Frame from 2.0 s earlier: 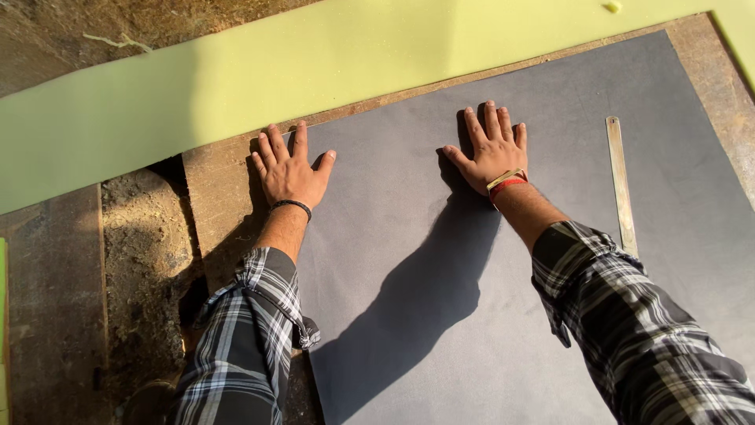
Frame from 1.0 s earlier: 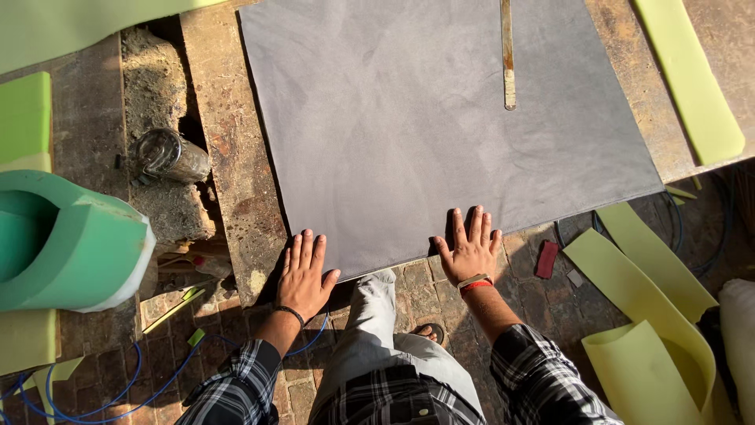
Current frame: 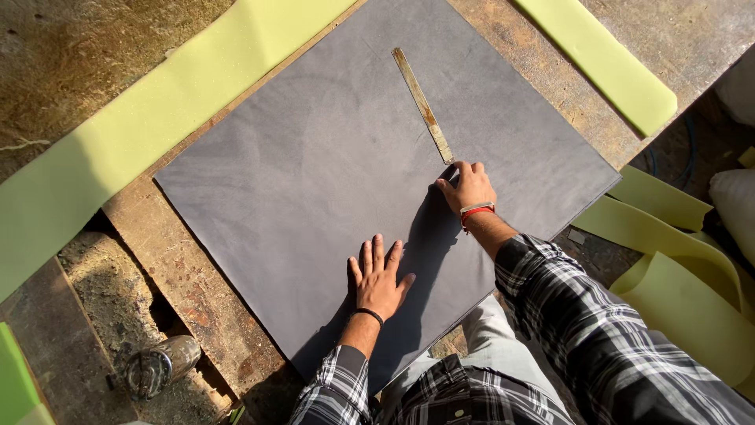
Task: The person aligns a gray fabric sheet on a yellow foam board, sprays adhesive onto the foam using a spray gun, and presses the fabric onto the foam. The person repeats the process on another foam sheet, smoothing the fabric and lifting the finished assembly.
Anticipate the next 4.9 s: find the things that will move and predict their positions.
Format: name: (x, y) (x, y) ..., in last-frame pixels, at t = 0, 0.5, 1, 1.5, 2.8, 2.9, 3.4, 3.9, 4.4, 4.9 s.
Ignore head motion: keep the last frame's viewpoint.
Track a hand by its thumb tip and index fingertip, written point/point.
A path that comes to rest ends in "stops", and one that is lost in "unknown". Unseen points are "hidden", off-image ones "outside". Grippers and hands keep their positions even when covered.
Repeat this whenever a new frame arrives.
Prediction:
gray fabric sheet: (377, 183) (377, 183) (377, 183) (360, 173) (304, 234) stops
flat metal blade: (422, 106) (434, 96) (592, 21) stops
metal spray gun: (162, 366) (162, 366) (162, 366) (162, 366) (148, 340) (144, 334) outside (322, 159) (431, 11) outside
blue air hose: outside outside outside outside outside outside outside (366, 337) (406, 272) (409, 251)
left hand: (412, 276)/(398, 238) (415, 268)/(380, 227) (416, 266)/(377, 232) (409, 271)/(389, 244) (195, 311)/(110, 330) (186, 308)/(111, 320) (84, 383)/outside (333, 361)/(348, 339) (341, 342)/(337, 347) (334, 340)/(339, 348)
right hand: (439, 183)/(456, 166) (474, 133)/(475, 127) (555, 130)/(563, 125) (535, 137)/(536, 119) (339, 325)/(341, 318) (331, 331)/(334, 324) (206, 404)/(200, 340) (328, 226)/(333, 190) (414, 86)/(422, 83) (433, 27)/(442, 23)

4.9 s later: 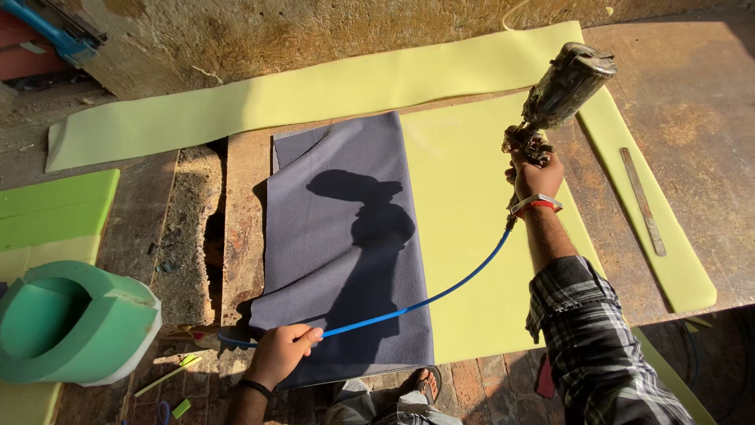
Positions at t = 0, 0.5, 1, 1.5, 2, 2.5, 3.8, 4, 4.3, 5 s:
metal spray gun: (554, 104) (667, 131) (728, 333) (591, 369) (602, 239) (595, 292) (668, 374) (591, 349) (511, 265) (201, 228)
blue air hose: (413, 307) (456, 313) (459, 420) outside (425, 404) outside outside outside outside (201, 371)
left hand: (318, 329)/(316, 341) (363, 319)/(359, 323) (385, 353)/(380, 353) (376, 379)/(374, 379) (341, 373)/(340, 368) (364, 372)/(365, 367) (362, 415)/(364, 402) (339, 419)/(343, 402) (285, 389)/(287, 378) (233, 302)/(231, 290)
right hand: (516, 149)/(525, 150) (602, 171)/(612, 174) (649, 359)/(666, 348) (548, 417)/(557, 390) (540, 284)/(558, 264) (545, 338)/(560, 315) (605, 410)/(632, 394) (552, 395)/(559, 375) (473, 310)/(489, 287) (209, 301)/(229, 256)

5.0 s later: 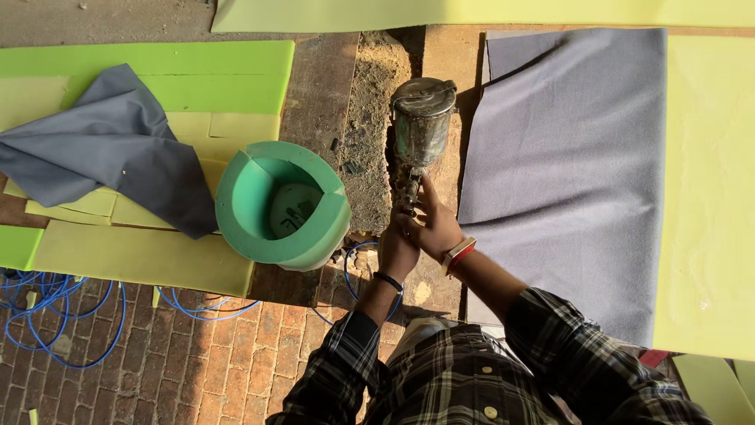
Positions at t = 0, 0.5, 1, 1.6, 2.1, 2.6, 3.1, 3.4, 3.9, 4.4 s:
gray fabric sheet: (566, 177) (566, 177) (573, 194) (655, 245) (683, 229) (659, 216) (661, 219) (661, 219) (661, 219) (745, 193)
metal spray gun: (419, 136) (397, 148) (399, 156) (397, 169) stops
blue air hose: (350, 277) (396, 286) (399, 291) hidden hidden hidden hidden hidden hidden hidden
left hand: (413, 223)/(410, 210) (402, 214)/(395, 197) (409, 236)/(397, 213) (524, 297)/(528, 263) (626, 327)/(628, 284) (736, 306)/(710, 282) outside (667, 330)/(674, 294) (662, 243)/(626, 223) outside
right hand: (400, 219)/(425, 174) (482, 303)/(492, 278) (536, 283)/(539, 271) outside outside outside outside outside outside outside

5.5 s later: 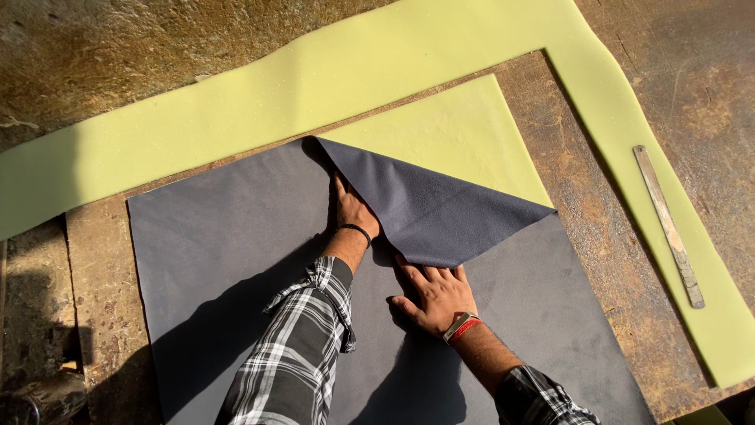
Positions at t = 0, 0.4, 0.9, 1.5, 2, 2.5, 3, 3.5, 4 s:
gray fabric sheet: (377, 283) (372, 265) (372, 273) stops
left hand: (385, 201)/(373, 172) (409, 147)/(411, 119) (411, 148)/(414, 120) (412, 156)/(401, 123) (467, 377)/(457, 332) outside/(424, 386) (370, 308)/(347, 272) (346, 183)/(323, 151) (339, 178)/(319, 148)
right hand: (391, 298)/(400, 254) (408, 196)/(413, 164) (452, 104)/(489, 64) (497, 223)/(546, 194) (554, 356)/(606, 329) (446, 424)/(449, 377) (422, 305)/(437, 259) (379, 170)/(394, 129) (491, 196)/(537, 166)

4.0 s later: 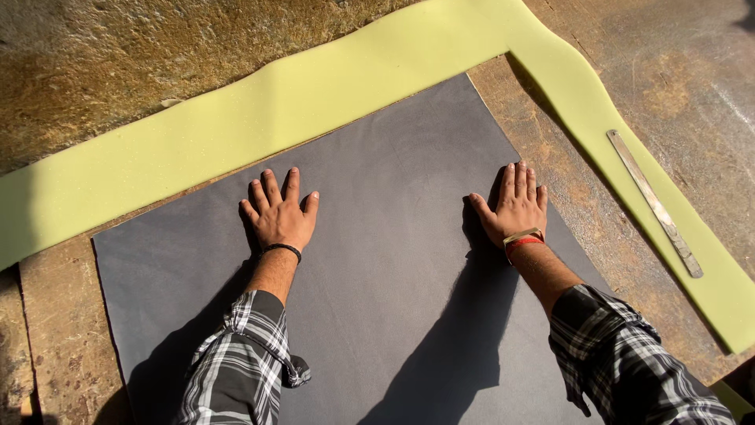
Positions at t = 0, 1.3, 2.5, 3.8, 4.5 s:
gray fabric sheet: (360, 289) (366, 283) outside outside outside
left hand: (315, 195)/(291, 167) outside outside outside outside
right hand: (470, 196)/(509, 163) outside/(457, 409) outside outside outside

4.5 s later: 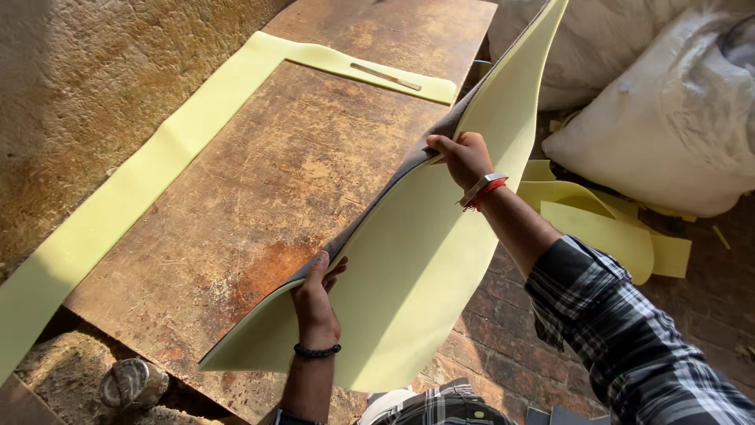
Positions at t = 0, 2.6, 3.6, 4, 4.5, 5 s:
square yellow foam board: (413, 248) (291, 228) stops
flat metal blade: (386, 77) (561, 143) (207, 135) (194, 139) (177, 151) (278, 39)
long L-shaped yellow foam strip: (171, 142) (186, 143) (159, 171) (159, 171) (153, 165) (227, 81)
left hand: (323, 257)/(332, 252) (301, 241)/(255, 235) (323, 232)/(272, 238) (325, 232)/(274, 238) (325, 229)/(275, 235) (323, 228)/(274, 228)
right hand: (432, 137)/(431, 149) (564, 112)/(572, 115) (192, 144)/(206, 153) (170, 146)/(180, 163) (167, 152)/(168, 167) (293, 10)/(296, 24)

